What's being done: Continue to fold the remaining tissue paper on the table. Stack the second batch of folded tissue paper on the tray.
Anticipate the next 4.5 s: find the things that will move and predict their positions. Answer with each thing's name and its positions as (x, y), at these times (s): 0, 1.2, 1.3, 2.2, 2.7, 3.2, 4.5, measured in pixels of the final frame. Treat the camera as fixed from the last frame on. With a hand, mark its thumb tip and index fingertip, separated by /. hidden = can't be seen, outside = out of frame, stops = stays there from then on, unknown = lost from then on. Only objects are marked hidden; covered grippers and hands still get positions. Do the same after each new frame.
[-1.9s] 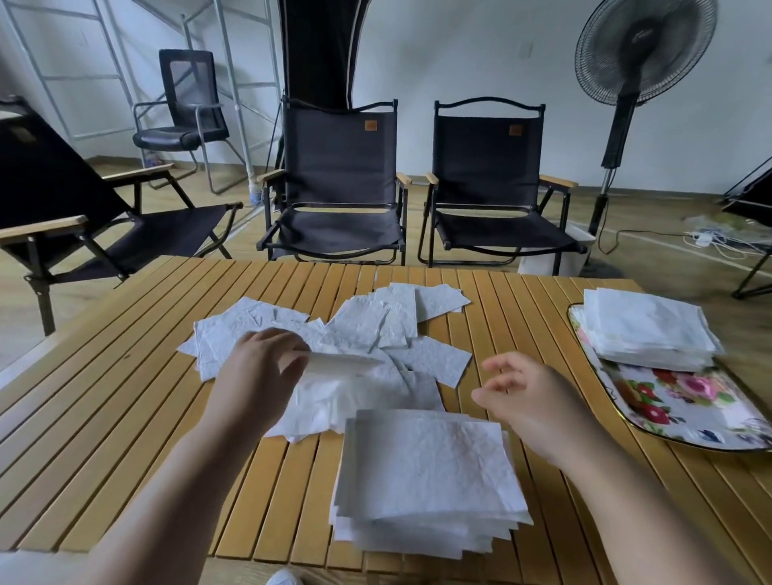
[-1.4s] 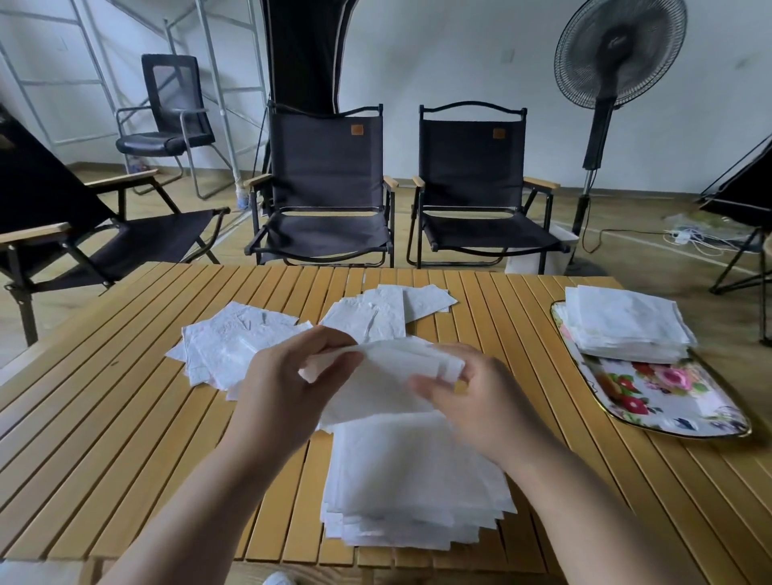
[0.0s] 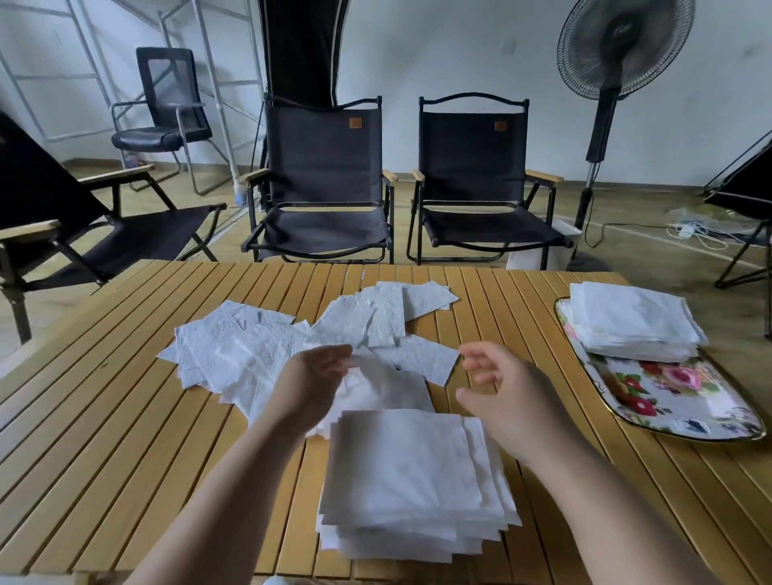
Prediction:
thick stack of white tissues: (414, 480) (414, 480) (414, 480) (414, 480) (414, 480) (414, 480) (504, 417)
white tissue sheet: (372, 384) (422, 465) (422, 465) (422, 465) (422, 465) hidden hidden
white tissue sheet: hidden (381, 392) (381, 392) (410, 365) (444, 370) (411, 470) hidden
left hand: (330, 374)/(350, 347) (326, 362)/(341, 370) (326, 374)/(339, 372) (367, 370)/(365, 352) (389, 361)/(394, 378) (383, 421)/(342, 427) (485, 394)/(468, 392)
right hand: (458, 384)/(458, 345) (483, 386)/(492, 415) (477, 385)/(477, 393) (456, 346)/(463, 338) (486, 326)/(490, 327) (450, 430)/(487, 444) (530, 392)/(522, 403)

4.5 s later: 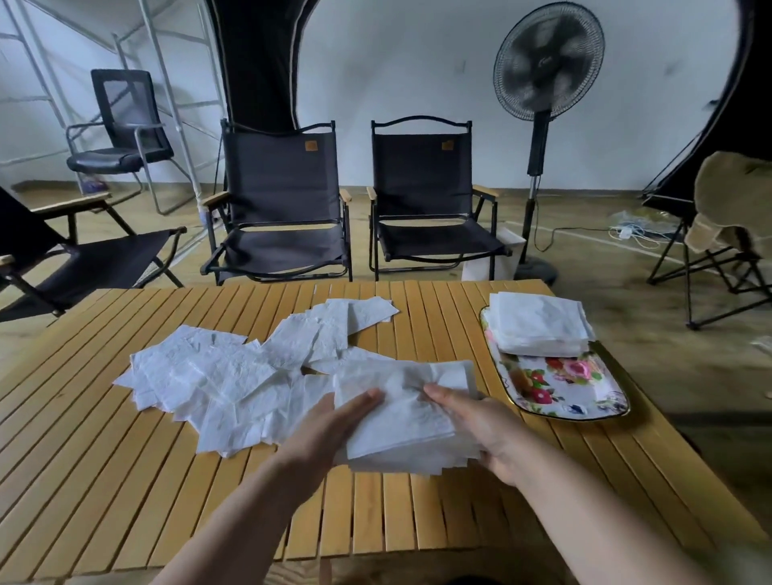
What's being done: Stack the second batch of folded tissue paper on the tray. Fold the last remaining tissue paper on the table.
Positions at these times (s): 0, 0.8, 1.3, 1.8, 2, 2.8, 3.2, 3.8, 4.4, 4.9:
thick stack of white tissues: (404, 414) (565, 372) (558, 370) (569, 366) stops
white tissue sheet: (356, 358) (356, 358) (356, 358) (356, 358) (360, 366) (303, 403) (331, 495) (329, 506) stops
white tissue sheet: hidden hidden hidden hidden hidden hidden (304, 404) (308, 400) (299, 412) (329, 411)
left hand: (381, 396)/(380, 395) (554, 346)/(537, 359) (531, 338)/(492, 332) (353, 365)/(350, 358) (297, 388)/(304, 390) (304, 424)/(294, 389) (282, 477)/(277, 485) (263, 424)/(256, 446) (270, 400)/(262, 380) (312, 399)/(319, 394)
right hand: (421, 392)/(426, 401) (577, 337)/(597, 356) (574, 336)/(604, 352) (415, 367)/(415, 338) (370, 391)/(371, 372) (339, 395)/(334, 394) (371, 467)/(380, 469) (299, 426)/(321, 405) (343, 385)/(339, 389) (365, 374)/(365, 370)

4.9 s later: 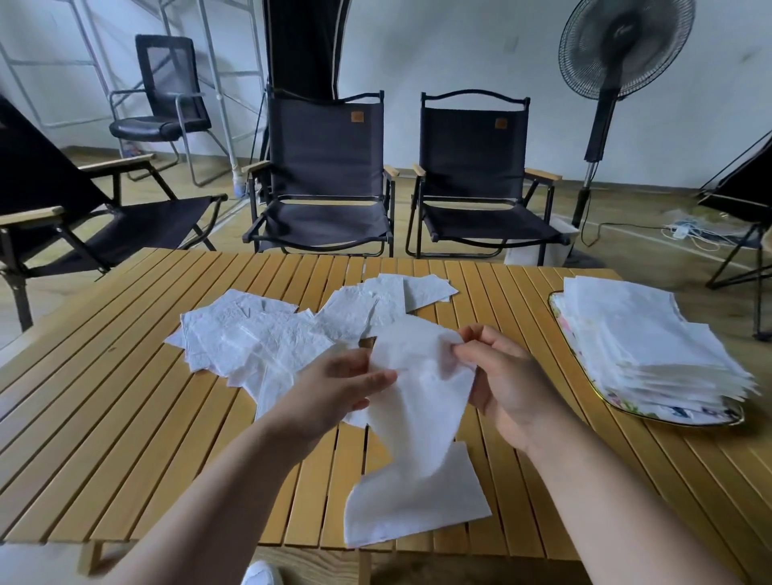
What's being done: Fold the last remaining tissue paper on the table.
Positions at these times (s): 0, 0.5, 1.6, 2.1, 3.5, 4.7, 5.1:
white tissue sheet: (419, 388) (392, 378) (425, 451) (401, 489) (404, 467) stops
left hand: (396, 374)/(399, 369) (374, 364)/(358, 325) (373, 433)/(371, 441) (341, 464)/(340, 464) (320, 376)/(322, 381) (294, 388)/(335, 372) (342, 396)/(342, 372)
right hand: (452, 351)/(455, 346) (430, 365)/(433, 321) (438, 408)/(441, 413) (421, 447)/(430, 444) (376, 408)/(380, 389) (345, 429)/(350, 412) (368, 371)/(365, 365)

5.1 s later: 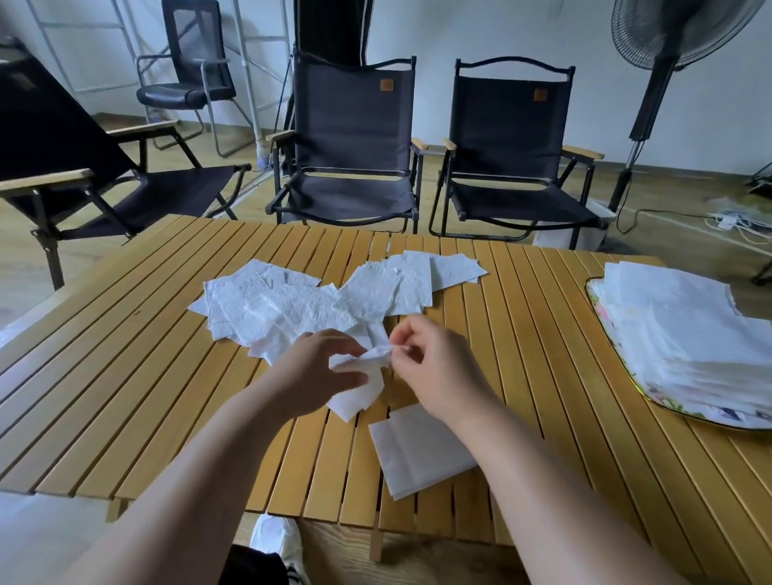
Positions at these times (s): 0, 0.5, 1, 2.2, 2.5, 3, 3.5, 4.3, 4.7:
white tissue sheet: (359, 376) (447, 411) (441, 457) (441, 457) (441, 457) (441, 457) hidden hidden hidden
white tissue sheet: hidden hidden (356, 386) (410, 358) (404, 382) (415, 374) (433, 454) (412, 457) hidden
white tissue sheet: hidden hidden hidden (331, 408) (331, 408) (331, 408) (330, 388) (329, 361) (428, 395)
left hand: (366, 373)/(366, 349) (395, 402)/(396, 419) (363, 400)/(348, 419) (392, 363)/(393, 366) (378, 343)/(378, 328) (388, 354)/(390, 354) (403, 411)/(389, 419) (316, 391)/(327, 351) (388, 395)/(389, 415)
right hand: (395, 349)/(392, 342) (470, 373)/(490, 393) (456, 385)/(469, 368) (434, 323)/(430, 324) (439, 347)/(466, 300) (451, 345)/(448, 344) (456, 416)/(463, 417) (361, 352)/(362, 355) (445, 386)/(461, 399)

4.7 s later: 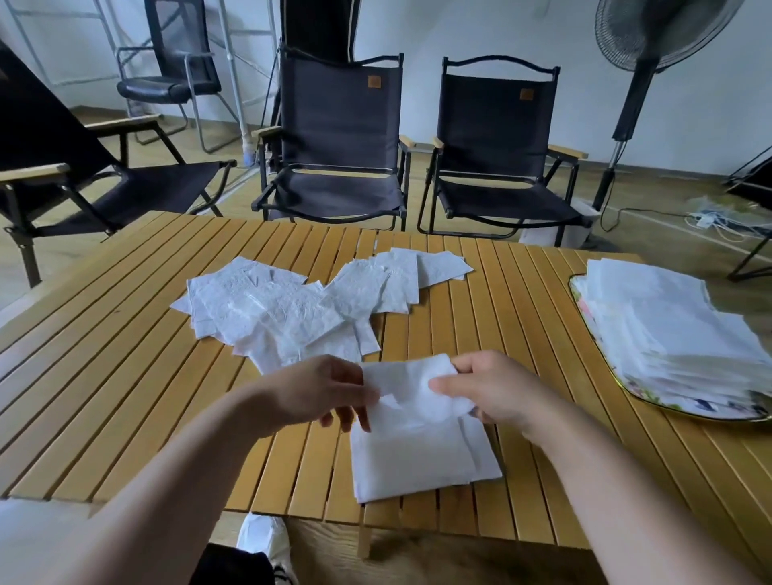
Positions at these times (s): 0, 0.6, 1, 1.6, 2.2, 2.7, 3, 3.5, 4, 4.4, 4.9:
white tissue sheet: (413, 391) (416, 453) (400, 457) (400, 457) (400, 457) hidden hidden hidden hidden hidden hidden
white tissue sheet: hidden hidden (292, 310) (281, 326) (301, 327) (405, 438) (393, 437) (393, 437) (393, 437) hidden hidden
white tissue sheet: hidden hidden hidden hidden hidden (281, 331) (281, 331) (278, 338) (327, 335) (411, 421) (402, 455)
left hand: (373, 392)/(374, 412) (379, 443)/(363, 462) (302, 345)/(309, 344) (265, 361)/(282, 360) (297, 330)/(295, 314) (375, 419)/(363, 430) (289, 358)/(295, 339) (269, 336)/(272, 333) (292, 332)/(283, 342) (368, 397)/(352, 414) (286, 357)/(303, 355)
right hand: (429, 382)/(445, 394) (451, 431)/(471, 442) (420, 366)/(431, 371) (319, 352)/(317, 327) (355, 317)/(351, 322) (479, 427)/(480, 434) (402, 371)/(408, 365) (311, 348)/(308, 323) (367, 317)/(376, 333) (454, 387)/(470, 399) (367, 367)/(377, 351)

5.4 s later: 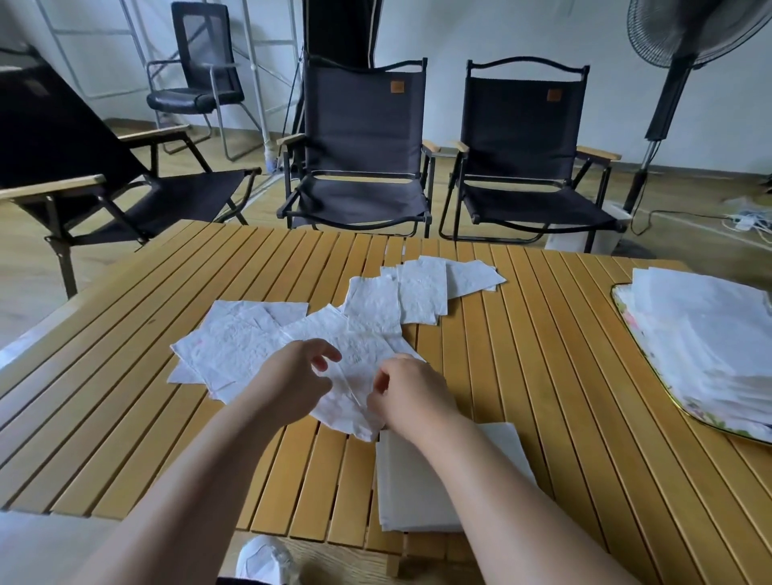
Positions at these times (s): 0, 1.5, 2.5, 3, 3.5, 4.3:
white tissue sheet: (365, 374) (463, 474) (455, 471) hidden hidden hidden
white tissue sheet: hidden (383, 360) (413, 384) (456, 475) stops
bunch of overlapping white tissues: (444, 283) (444, 283) (444, 283) (444, 283) (438, 280) (495, 364)
left hand: (323, 376)/(339, 354) (429, 440)/(418, 453) (406, 354)/(385, 329) (426, 404)/(415, 414) (369, 364)/(367, 344) (426, 384)/(426, 340)
right hand: (375, 385)/(377, 387) (479, 426)/(506, 447) (434, 375)/(443, 363) (468, 419)/(477, 405) (430, 319)/(426, 295) (439, 361)/(433, 363)

